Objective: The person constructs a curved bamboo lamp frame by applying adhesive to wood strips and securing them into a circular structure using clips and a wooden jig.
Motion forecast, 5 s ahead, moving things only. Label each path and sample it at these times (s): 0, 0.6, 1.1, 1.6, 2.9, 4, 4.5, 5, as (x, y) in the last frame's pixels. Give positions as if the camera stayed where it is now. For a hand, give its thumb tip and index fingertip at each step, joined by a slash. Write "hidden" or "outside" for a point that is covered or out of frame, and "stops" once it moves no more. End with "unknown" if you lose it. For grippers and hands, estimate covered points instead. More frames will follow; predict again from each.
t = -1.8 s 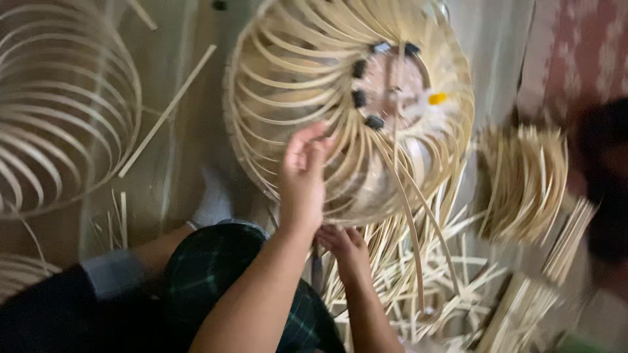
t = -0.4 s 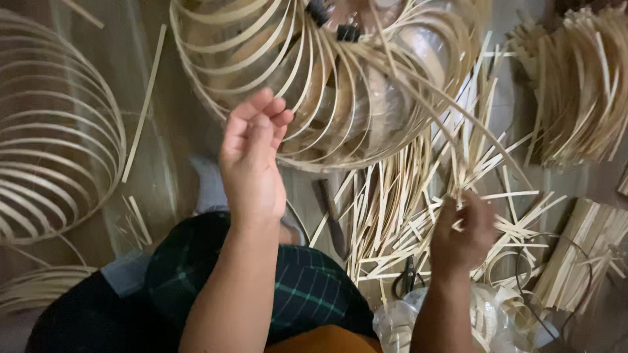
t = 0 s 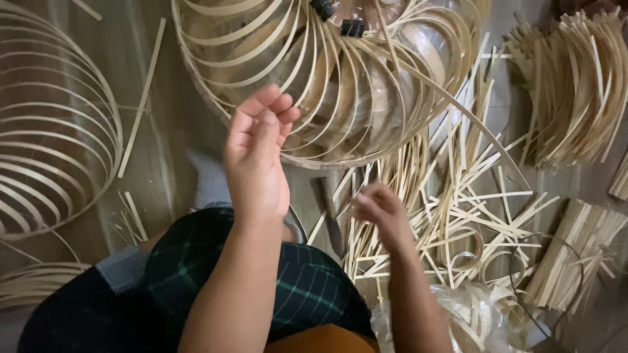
dark-handled knife: (332, 222) (332, 222) (323, 215) (349, 208) (352, 185) (290, 149) (268, 151) (271, 152)
thin curved bamboo strip: (373, 114) (373, 114) (373, 114) (373, 114) (373, 114) (373, 114) (356, 101) (350, 97)
left hand: (269, 113)/(273, 92) (247, 111)/(251, 90) (249, 114)/(253, 95) (249, 114)/(251, 94) (222, 107)/(225, 83) (299, 119)/(305, 108) (276, 115)/(281, 109) (277, 116)/(281, 103)
right hand: (361, 197)/(360, 197) (327, 217)/(341, 198) (318, 221)/(332, 209) (344, 224)/(351, 214) (323, 185)/(324, 169) (371, 208)/(371, 193) (313, 181)/(323, 183) (312, 169)/(311, 168)

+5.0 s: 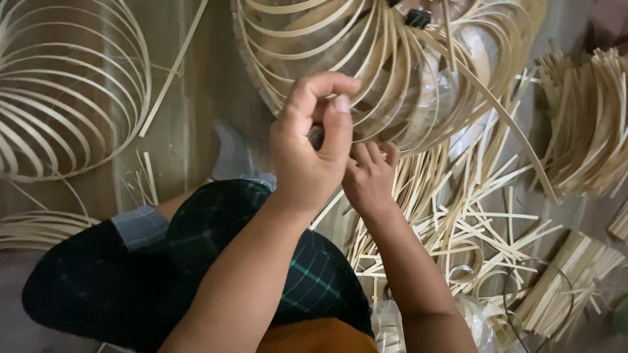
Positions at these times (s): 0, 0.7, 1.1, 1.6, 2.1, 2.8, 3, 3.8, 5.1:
dark-handled knife: (316, 136) (315, 133) (331, 141) (321, 128) (350, 162) (357, 224) stops
black binder clip: (417, 18) (417, 18) (417, 18) (417, 18) (417, 18) (417, 18) (417, 18) (417, 18) (429, 117)
thin curved bamboo strip: (413, 93) (418, 91) (416, 92) (419, 94) (440, 107) (440, 107) (440, 107) hidden hidden
left hand: (343, 99)/(349, 86) (339, 93)/(346, 85) (362, 113)/(371, 101) (360, 101)/(367, 87) (436, 216)/(448, 176) (391, 112)/(410, 76) (392, 114)/(409, 76) (391, 115)/(419, 73) (391, 111)/(413, 72)
right hand: (345, 162)/(345, 160) (343, 165)/(344, 162) (325, 157)/(328, 135) (329, 151)/(330, 129) (329, 148)/(335, 128) (403, 193)/(413, 190) (418, 142)/(434, 123) (419, 103)/(428, 84) (411, 108)/(422, 93)

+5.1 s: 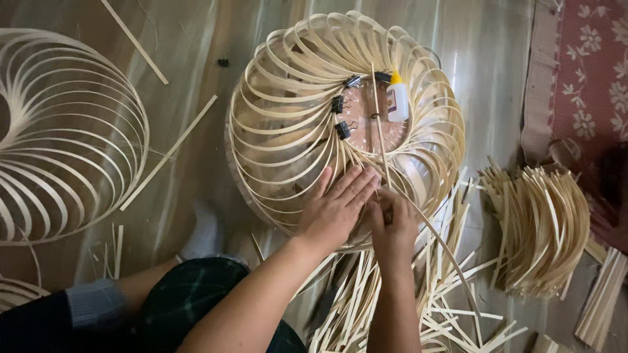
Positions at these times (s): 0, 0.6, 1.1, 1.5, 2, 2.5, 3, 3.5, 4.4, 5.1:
black binder clip: (387, 213) (386, 204) (391, 201) (391, 201) (410, 208) (406, 215) hidden hidden hidden (412, 202)
right hand: (374, 202)/(383, 192) (377, 188)/(380, 183) (379, 189)/(384, 184) (380, 190)/(384, 185) (401, 189)/(404, 184) (387, 196)/(393, 192) (384, 199)/(385, 184) (397, 194)/(402, 187) (384, 201)/(387, 185) (400, 188)/(407, 188)

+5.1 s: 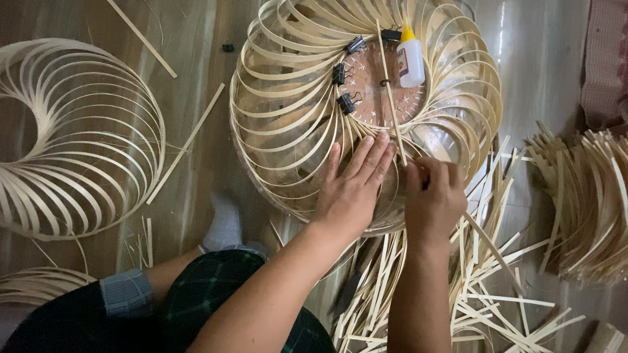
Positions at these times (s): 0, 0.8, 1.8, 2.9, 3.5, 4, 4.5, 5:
right hand: (414, 162)/(423, 162) (415, 155)/(424, 154) (415, 153)/(410, 144) (379, 134)/(355, 113) (418, 146)/(420, 142) (412, 147)/(414, 146) (396, 127)/(400, 122) (402, 83)/(421, 64)

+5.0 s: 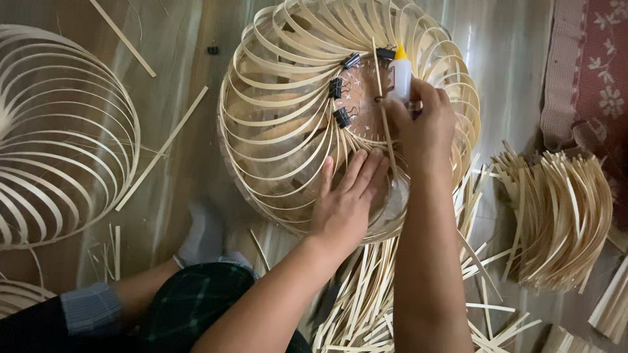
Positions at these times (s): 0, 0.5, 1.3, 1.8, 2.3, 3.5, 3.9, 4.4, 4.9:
white glue bottle with yellow nozzle: (399, 76) (402, 75) (416, 153) (416, 153) (403, 144) (449, 68) (421, 87) (411, 88) (411, 88)
right hand: (396, 102)/(415, 86) (390, 88)/(413, 81) (426, 154)/(431, 147) (420, 149)/(430, 146) (405, 140)/(417, 135) (457, 87)/(432, 68) (401, 97)/(430, 79) (425, 153)/(433, 150) (408, 175)/(401, 165)

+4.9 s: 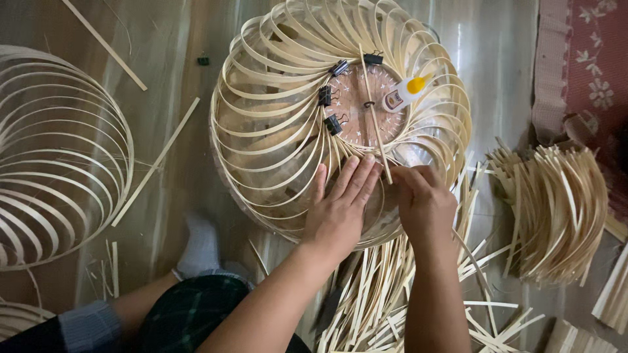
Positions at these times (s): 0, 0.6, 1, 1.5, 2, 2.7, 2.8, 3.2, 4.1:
long bamboo strip: (461, 241) (461, 241) (461, 241) (461, 241) (461, 241) (461, 241) (396, 203) (424, 214) (463, 219)
right hand: (403, 177)/(394, 168) (419, 170)/(426, 157) (349, 136)/(345, 125) (367, 137)/(361, 119) (365, 131)/(358, 126) (397, 172)/(406, 148) (411, 198)/(424, 178) (436, 242)/(457, 226) (353, 277)/(363, 270)

